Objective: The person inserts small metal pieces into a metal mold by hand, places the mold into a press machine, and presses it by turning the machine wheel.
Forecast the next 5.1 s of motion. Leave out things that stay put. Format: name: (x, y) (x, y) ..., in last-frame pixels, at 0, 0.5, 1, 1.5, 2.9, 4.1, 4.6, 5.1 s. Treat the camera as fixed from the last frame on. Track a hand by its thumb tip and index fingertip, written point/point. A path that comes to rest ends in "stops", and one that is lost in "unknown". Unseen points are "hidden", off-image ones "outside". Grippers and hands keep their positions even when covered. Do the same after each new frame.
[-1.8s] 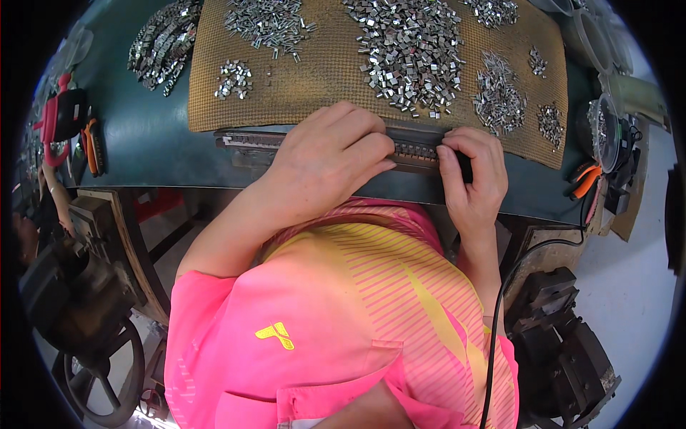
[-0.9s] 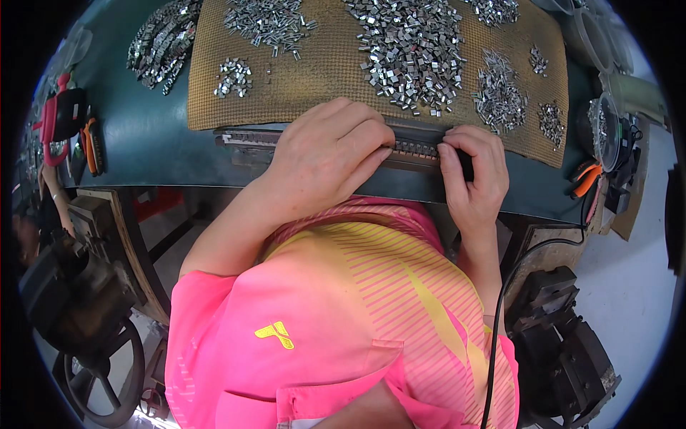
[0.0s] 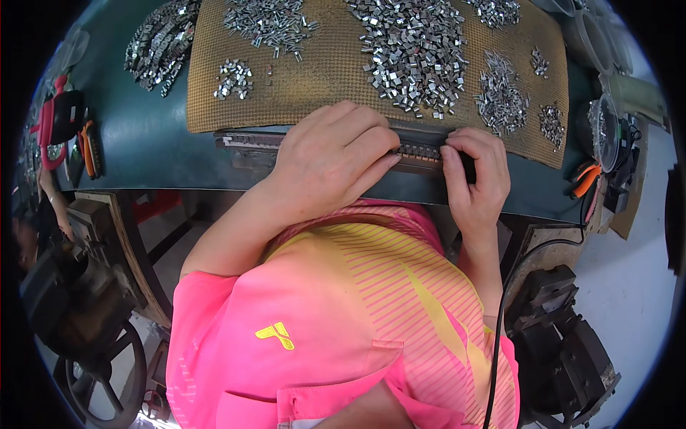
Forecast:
left hand: (390, 158)/(387, 145) (388, 154)/(389, 145) (387, 153)/(387, 144) (392, 137)/(407, 118) (404, 109)/(403, 96) (447, 160)/(451, 150) (426, 121)/(435, 109) (423, 113)/(424, 103)
right hand: (442, 147)/(451, 142) (442, 148)/(451, 143) (441, 149)/(452, 143) (450, 133)/(444, 112) (465, 130)/(467, 121) (452, 124)/(461, 119) (457, 148)/(465, 139) (454, 128)/(456, 118)

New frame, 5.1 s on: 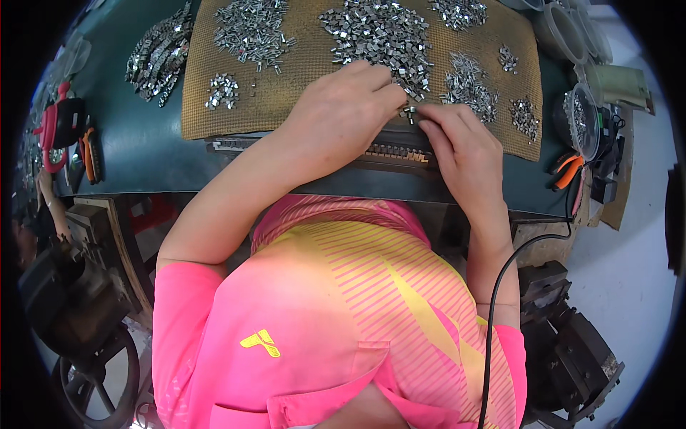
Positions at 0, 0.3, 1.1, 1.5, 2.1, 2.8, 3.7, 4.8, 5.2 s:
left hand: (391, 115)/(391, 105) (396, 121)/(404, 111) (391, 116)/(393, 105) (388, 118)/(391, 110) (358, 115)/(370, 97) (383, 120)/(380, 105) (349, 124)/(345, 113) (363, 111)/(366, 98) (365, 110)/(365, 102)
right hand: (422, 126)/(423, 117) (421, 112)/(424, 106) (412, 125)/(426, 121) (419, 142)/(426, 136) (407, 121)/(418, 115) (428, 114)/(432, 110) (402, 154)/(400, 143) (416, 127)/(419, 119) (383, 154)/(382, 136)

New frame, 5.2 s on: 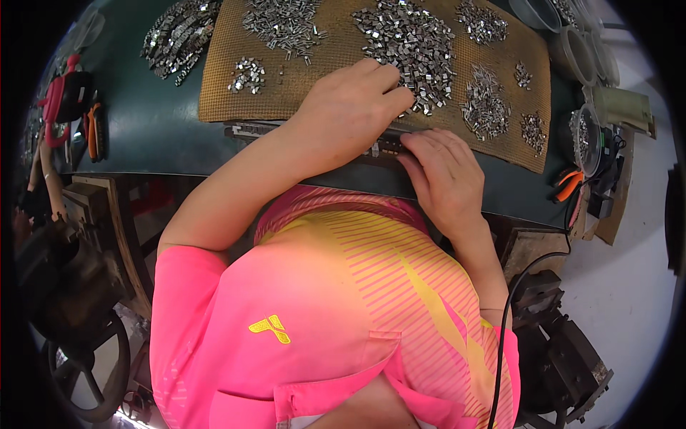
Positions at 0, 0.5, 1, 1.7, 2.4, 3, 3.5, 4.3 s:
left hand: (390, 111)/(391, 103) (365, 113)/(363, 99) (367, 120)/(371, 107) (387, 145)/(388, 135) (367, 133)/(373, 123) (376, 143)/(380, 131) (377, 143)/(377, 134) (377, 142)/(374, 133)
right hand: (403, 155)/(406, 138) (403, 124)/(414, 115) (407, 148)/(411, 137) (412, 115)/(419, 109) (389, 152)/(388, 136) (395, 155)/(397, 143) (395, 150)/(400, 142) (399, 159)/(401, 147)

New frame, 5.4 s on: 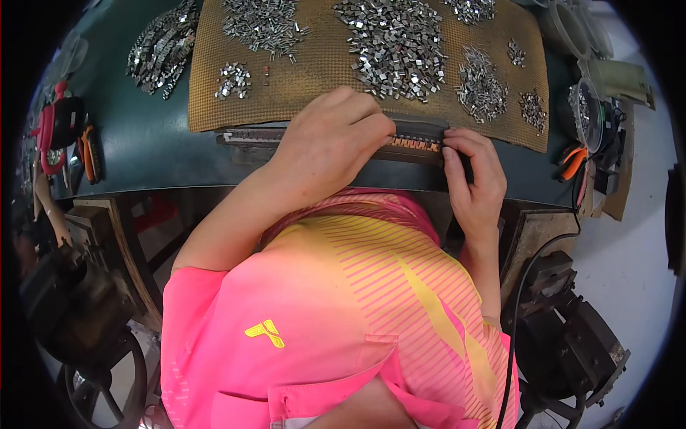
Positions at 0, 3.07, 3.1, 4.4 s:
left hand: (382, 141)/(383, 133) (370, 121)/(376, 104) (370, 120)/(376, 105) (375, 143)/(380, 133)

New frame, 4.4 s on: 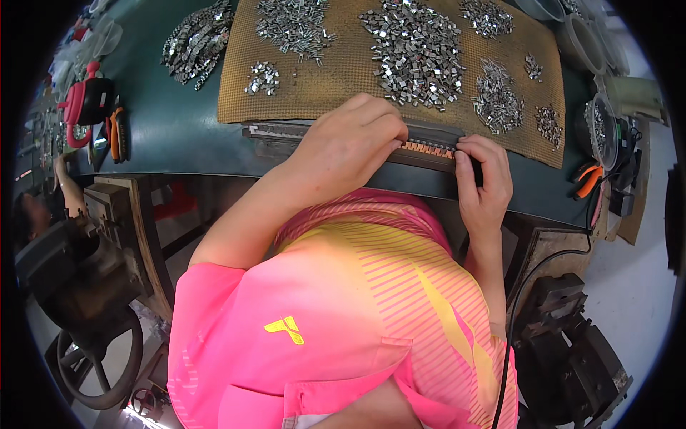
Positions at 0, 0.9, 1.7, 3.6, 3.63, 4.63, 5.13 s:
dark slotted metal mold: hidden (412, 146) (442, 137) hidden hidden hidden hidden
long silver metal mold: (278, 133) (305, 134) hidden (416, 160) (416, 161) (413, 156) (409, 156)
left hand: (392, 145)/(397, 134) (284, 136)/(275, 113) (349, 223)/(339, 186) (388, 173)/(393, 142) (389, 172)/(394, 142) (327, 44)/(322, 35) (321, 52)/(318, 43)

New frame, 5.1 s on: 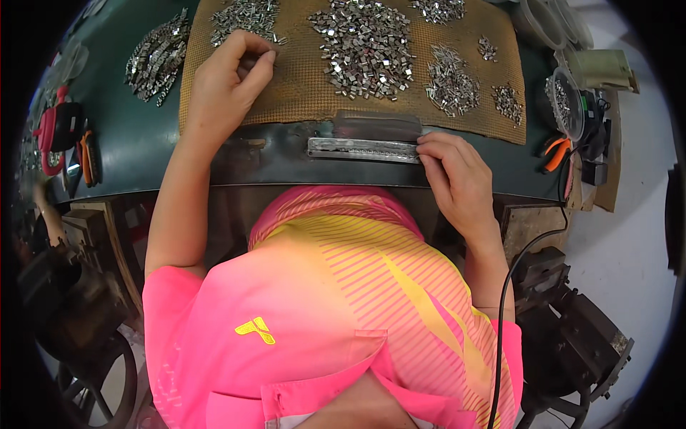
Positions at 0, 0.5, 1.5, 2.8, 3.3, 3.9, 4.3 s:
left hand: (271, 58)/(267, 50) (281, 86)/(289, 73) (338, 134)/(338, 126) (275, 74)/(276, 60) (270, 66)/(268, 56) (273, 61)/(271, 54) (267, 57)/(267, 49)
right hand: (426, 155)/(424, 147) (421, 161)/(418, 151) (463, 115)/(466, 109) (466, 136)/(465, 128) (419, 153)/(420, 144) (413, 159)/(413, 150) (415, 161)/(411, 148)

